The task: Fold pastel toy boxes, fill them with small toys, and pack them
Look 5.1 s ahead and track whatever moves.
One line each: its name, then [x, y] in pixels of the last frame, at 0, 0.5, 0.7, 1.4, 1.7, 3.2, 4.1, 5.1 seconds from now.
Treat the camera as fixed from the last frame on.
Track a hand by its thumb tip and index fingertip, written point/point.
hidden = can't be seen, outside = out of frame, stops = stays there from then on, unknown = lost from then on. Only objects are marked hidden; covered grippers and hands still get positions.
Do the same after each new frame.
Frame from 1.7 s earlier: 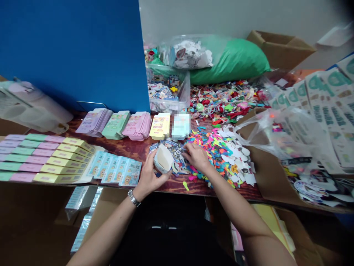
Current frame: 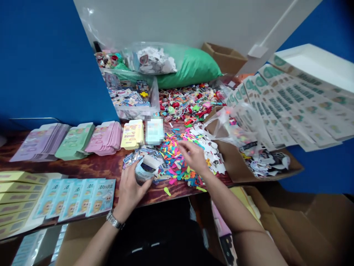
light blue toy box: [145, 170] [153, 169] [156, 169] [155, 164] [153, 166] [155, 163] [150, 167] [144, 166]
dark printed card: [147, 167] [154, 169] [157, 168] [157, 161] hidden hidden hidden [146, 162]
small white and pink sticker: hidden [198, 128] [184, 135] [161, 157] hidden [160, 153] hidden [148, 155]
pink plastic clip: hidden hidden hidden [170, 152] [158, 159] [159, 162] hidden [154, 158]
red toy keychain: hidden hidden hidden hidden hidden [190, 115] [148, 164] [192, 179]
left hand: [151, 176]/[141, 161] [154, 176]/[146, 160] [157, 175]/[150, 159] [158, 171]/[150, 154] [156, 173]/[149, 155] [158, 168]/[150, 151] [156, 172]/[144, 156] [150, 173]/[138, 156]
right hand: [180, 148]/[176, 143] [197, 130]/[196, 132] [187, 135]/[187, 134] [171, 151]/[174, 154] [160, 164]/[159, 164] [191, 109]/[191, 105] [154, 149]/[150, 148] [189, 169]/[186, 171]

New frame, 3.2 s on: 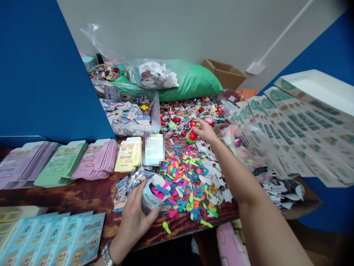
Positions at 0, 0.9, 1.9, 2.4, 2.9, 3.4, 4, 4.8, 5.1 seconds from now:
light blue toy box: [153, 195] [146, 200] [140, 202] [161, 197] [119, 193] [98, 208] [127, 200] [146, 195] [149, 188]
dark printed card: hidden hidden [142, 197] [163, 194] [121, 189] [99, 200] [129, 195] [148, 189] [151, 181]
small white and pink sticker: [159, 182] hidden [145, 187] [166, 183] [122, 177] [99, 187] [131, 185] [150, 181] [153, 175]
pink plastic clip: [158, 193] hidden [152, 191] [174, 188] [133, 178] [113, 187] [141, 186] [157, 184] [160, 178]
red toy keychain: [193, 134] [144, 203] [199, 225] hidden hidden hidden hidden hidden hidden
green toy keychain: hidden hidden hidden hidden hidden hidden hidden [195, 129] [179, 166]
left hand: [157, 201]/[148, 179] [154, 207]/[140, 186] [147, 211]/[132, 189] [171, 212]/[158, 182] [137, 204]/[114, 181] [117, 212]/[88, 193] [138, 207]/[120, 185] [151, 201]/[138, 181] [154, 195]/[143, 177]
right hand: [194, 128]/[193, 122] [153, 183]/[148, 179] [195, 212]/[190, 210] unknown

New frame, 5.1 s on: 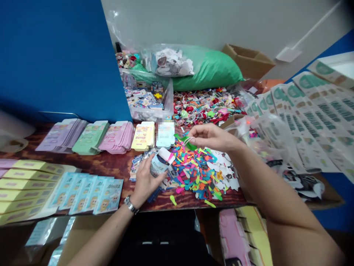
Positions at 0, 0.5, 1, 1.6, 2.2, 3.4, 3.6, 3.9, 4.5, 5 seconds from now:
light blue toy box: [160, 164] [154, 174] [153, 175] [152, 174] [149, 176] [148, 179] [146, 180] [146, 178] [152, 187] [153, 183]
pink plastic clip: [170, 157] hidden hidden [164, 168] [156, 173] [158, 176] [157, 177] [154, 177] hidden hidden
green toy keychain: [189, 143] [157, 166] [159, 167] [155, 172] hidden hidden hidden hidden hidden hidden
metal key ring: hidden hidden hidden [170, 191] [172, 187] [151, 172] [149, 172] [147, 174] hidden hidden
left hand: [164, 171]/[155, 155] [161, 179]/[152, 161] [161, 180]/[150, 161] [158, 182]/[148, 163] [156, 182]/[144, 163] [155, 185]/[144, 165] [155, 186]/[140, 163] [154, 186]/[134, 166] [159, 190]/[149, 172] [159, 189]/[143, 167]
right hand: [189, 143]/[190, 144] [165, 166]/[158, 162] [165, 178]/[160, 165] [169, 167]/[165, 167] [175, 180]/[175, 180] [159, 174]/[152, 170] [158, 180]/[153, 171] [161, 187]/[154, 179] [162, 183]/[153, 176] [161, 183]/[152, 179]

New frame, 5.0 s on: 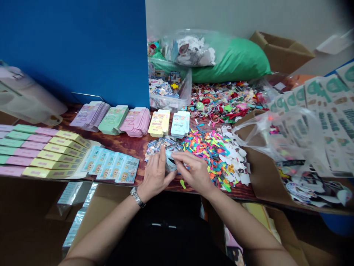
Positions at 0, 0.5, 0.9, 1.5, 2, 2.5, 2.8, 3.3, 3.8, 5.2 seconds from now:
light blue toy box: [170, 161] [158, 169] [134, 164] [128, 163] [128, 156] [130, 155] [129, 155] [83, 145] [76, 145] [72, 144]
row of light blue toy boxes: [111, 165] [111, 165] [111, 165] [111, 164] [114, 166] [115, 166] [115, 165] [76, 162] [74, 160] [69, 159]
tray of pastel toy boxes: [43, 151] [43, 151] [43, 151] [43, 151] [43, 151] [43, 151] [43, 151] [43, 151] [43, 151] [11, 152]
left hand: [174, 169]/[163, 146] [160, 176]/[154, 153] [135, 174]/[134, 159] [98, 164]/[86, 152] [115, 183]/[112, 166] [117, 183]/[98, 166] [116, 182]/[92, 164] [97, 181]/[56, 179] [91, 178]/[53, 172] [47, 168]/[8, 168]
right hand: [177, 161]/[170, 157] [164, 171]/[157, 158] [141, 171]/[137, 159] [132, 164]/[131, 152] [129, 170]/[121, 156] [128, 171]/[120, 158] [128, 160]/[130, 142] [90, 150]/[92, 137] [79, 150]/[82, 137] [38, 154]/[41, 138]

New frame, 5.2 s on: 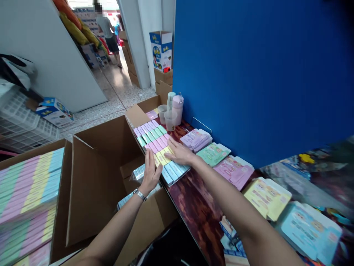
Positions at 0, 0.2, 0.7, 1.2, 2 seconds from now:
light blue toy box: [184, 165] [184, 165] [184, 165] [186, 160] [212, 196]
row of light blue toy boxes: [174, 171] [174, 171] [174, 171] [176, 169] [197, 206]
tray of pastel toy boxes: [157, 143] [158, 143] [158, 144] [158, 145] [173, 166]
left hand: [161, 164]/[150, 150] [153, 158]/[140, 148] [150, 151]/[140, 144] [156, 157]/[147, 153] [171, 192]/[164, 180]
right hand: [164, 153]/[167, 140] [165, 144]/[168, 132] [159, 142]/[163, 129] [168, 145]/[168, 135] [192, 171]/[189, 156]

